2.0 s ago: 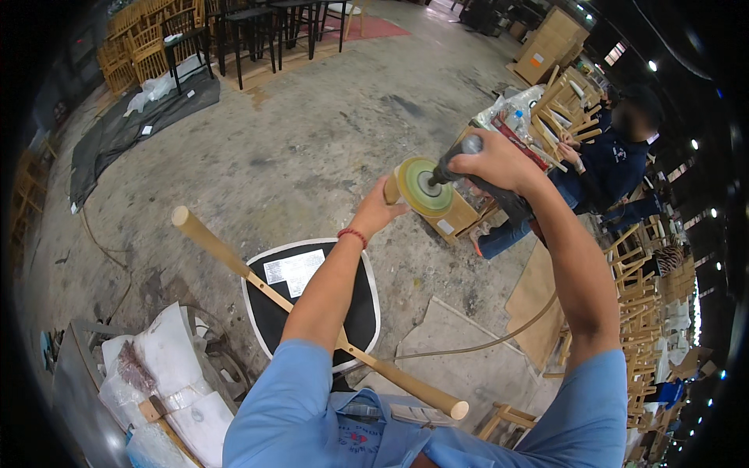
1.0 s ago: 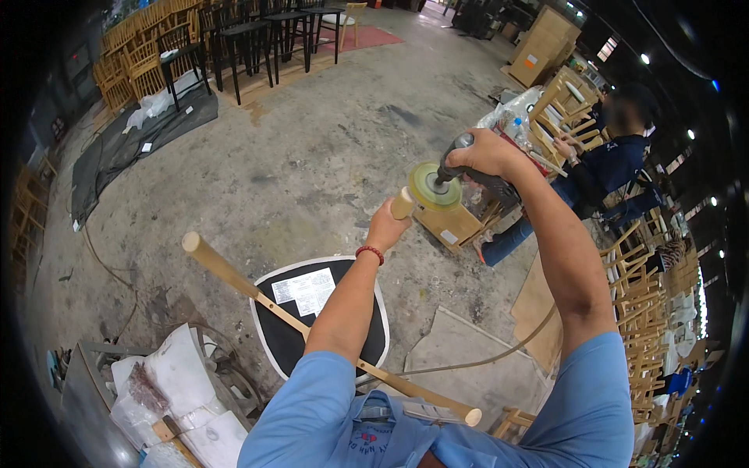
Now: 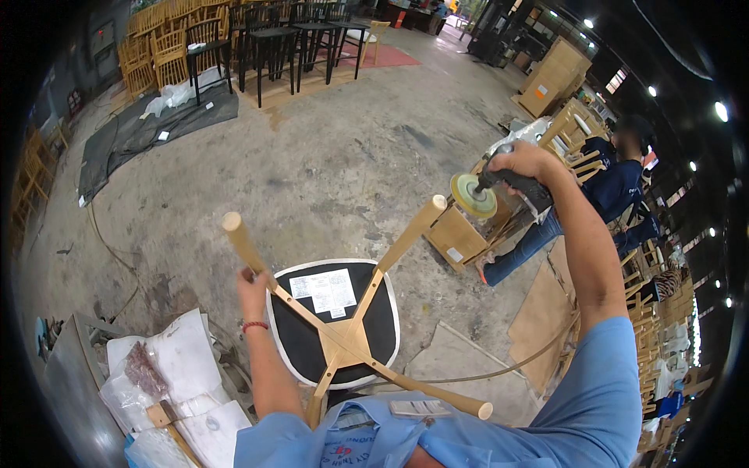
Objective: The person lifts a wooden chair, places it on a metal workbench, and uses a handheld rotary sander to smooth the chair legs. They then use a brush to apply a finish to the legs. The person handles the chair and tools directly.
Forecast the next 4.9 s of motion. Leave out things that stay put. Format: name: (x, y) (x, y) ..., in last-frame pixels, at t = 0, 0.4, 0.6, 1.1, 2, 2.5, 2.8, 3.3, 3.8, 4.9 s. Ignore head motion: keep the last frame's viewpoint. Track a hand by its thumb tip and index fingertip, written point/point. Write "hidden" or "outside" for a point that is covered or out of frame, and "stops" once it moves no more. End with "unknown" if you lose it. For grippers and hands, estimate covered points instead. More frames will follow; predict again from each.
rotary sander with yellow-green disc: (501, 178) (344, 155) (253, 187) (289, 158) (257, 176) (275, 169) (262, 191) (604, 288) (501, 435) (207, 403)
left hand: (265, 273)/(252, 267) (263, 230)/(252, 222) (262, 227)/(251, 218) (266, 228)/(255, 221) (265, 228)/(254, 221) (266, 228)/(255, 218) (268, 225)/(257, 212) (257, 239)/(249, 236) (371, 382)/(371, 378) outside
right hand: (490, 167)/(496, 167) (341, 151)/(349, 140) (245, 192)/(253, 173) (271, 163)/(284, 149) (235, 182)/(252, 166) (256, 179)/(269, 162) (252, 194)/(266, 178) (645, 278)/(608, 260) (511, 417)/(499, 417) (192, 394)/(202, 376)

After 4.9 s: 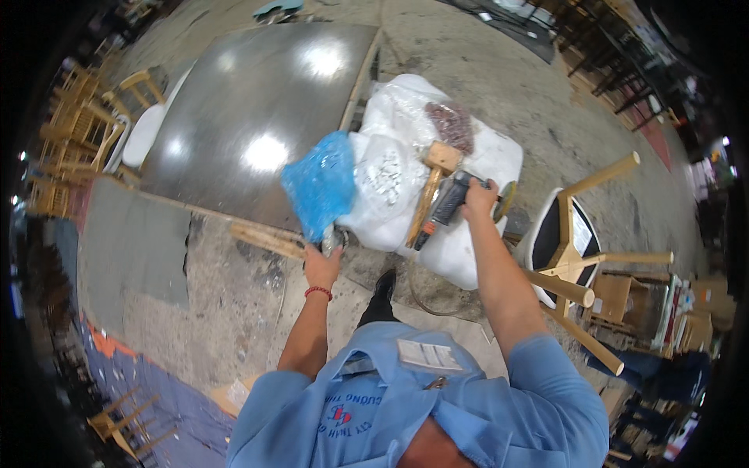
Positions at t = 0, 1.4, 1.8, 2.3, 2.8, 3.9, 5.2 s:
small whitish finish applicator bottle: (329, 240) (599, 292) (607, 305) (636, 386) (631, 374) (617, 396) (678, 257)
left hand: (339, 249)/(311, 245) (565, 301)/(570, 282) (564, 302)/(569, 286) (567, 302)/(572, 288) (565, 297)/(569, 288) (565, 301)/(570, 291) (548, 310)/(553, 294)
right hand: (471, 179)/(488, 180) (586, 298)/(596, 289) (589, 303)/(598, 297) (634, 372)/(634, 374) (624, 366)/(626, 370) (618, 382)/(615, 385) (674, 253)/(678, 256)

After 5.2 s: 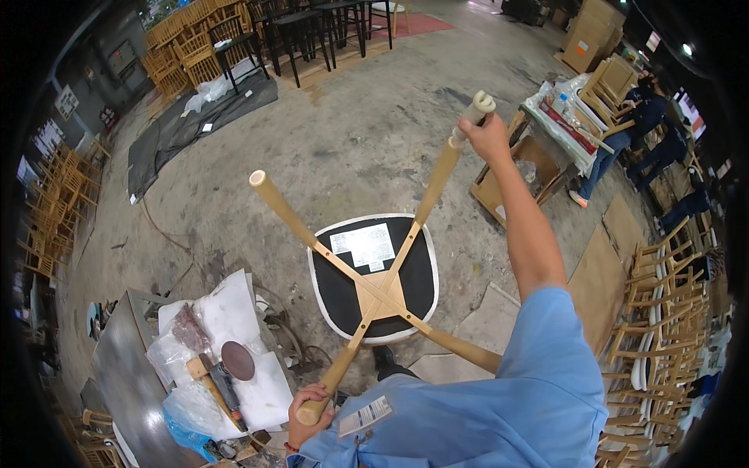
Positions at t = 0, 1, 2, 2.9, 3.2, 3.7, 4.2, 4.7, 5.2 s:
rotary sander with yellow-green disc: (224, 377) (224, 377) (224, 377) (224, 377) (220, 390) (232, 362) (224, 375) stops
small whitish finish applicator bottle: (474, 115) (475, 107) (270, 137) (225, 392) (252, 443) (235, 443) (230, 448) hidden hidden
wooden mallet: (208, 381) (208, 381) (208, 381) (208, 381) (208, 381) (208, 381) (212, 375) (203, 379) (307, 425)
left hand: (334, 411)/(320, 399) (338, 403)/(325, 393) (342, 399)/(329, 390) (233, 406)/(249, 390) (255, 447)/(256, 445) (239, 445)/(238, 449) (235, 454)/(234, 459) (219, 403)/(211, 395) (219, 400)/(217, 397)
right hand: (461, 122)/(475, 113) (454, 113)/(467, 107) (263, 150)/(274, 132) (235, 383)/(217, 399) (219, 399)/(203, 398) (231, 393)/(226, 378) (229, 386)/(227, 368) (228, 394)/(228, 385) (334, 441)/(337, 431)

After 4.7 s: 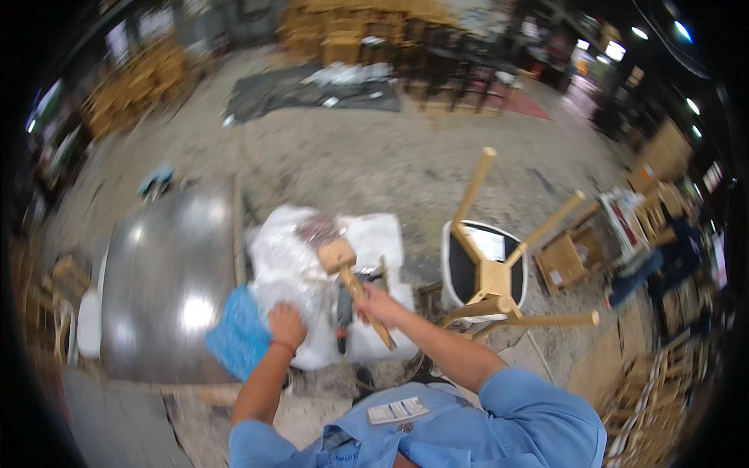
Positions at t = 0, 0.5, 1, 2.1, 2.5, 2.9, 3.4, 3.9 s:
wooden mallet: (349, 276) (426, 361) (429, 348) (581, 354) (578, 365) (589, 365) (601, 359) (611, 355)
small white chair foot glide: hidden hidden hidden hidden hidden (579, 365) (597, 312) (594, 315)
left hand: (301, 323)/(293, 311) (293, 323)/(290, 319) (282, 290)/(282, 290) (562, 370)/(560, 365) (558, 378)/(554, 383) (563, 362)/(562, 365) (583, 308)/(579, 305) (581, 313)/(578, 309)
right hand: (356, 306)/(355, 299) (431, 390)/(431, 383) (434, 380)/(432, 371) (557, 382)/(565, 370) (562, 387)/(569, 379) (568, 387)/(571, 382) (576, 392)/(573, 388) (587, 390)/(588, 378)

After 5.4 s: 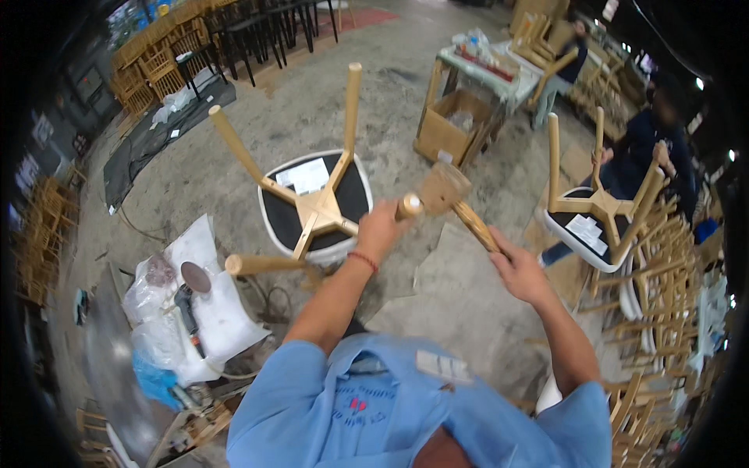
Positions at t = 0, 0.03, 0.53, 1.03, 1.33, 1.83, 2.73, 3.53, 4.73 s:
wooden mallet: (460, 207) (470, 208) (471, 166) (420, 89) (413, 69) (403, 71) (374, 62) (390, 50) (405, 112)
small white chair foot glide: hidden hidden (353, 226) (414, 128) (396, 104) (358, 73) (349, 60) stops
left hand: (410, 218)/(396, 199) (409, 218)/(396, 200) (350, 210)/(354, 214) (418, 147)/(431, 139) (402, 129)/(406, 122) (363, 90)/(363, 89) (352, 71)/(357, 72) (347, 85)/(352, 86) (411, 158)/(417, 162)
right hand: (511, 253)/(512, 227) (503, 258)/(504, 237) (472, 238)/(476, 237) (420, 143)/(429, 140) (404, 116)/(412, 118) (400, 105)/(399, 107) (394, 92)/(396, 80) (411, 79)/(418, 72) (413, 167)/(415, 162)

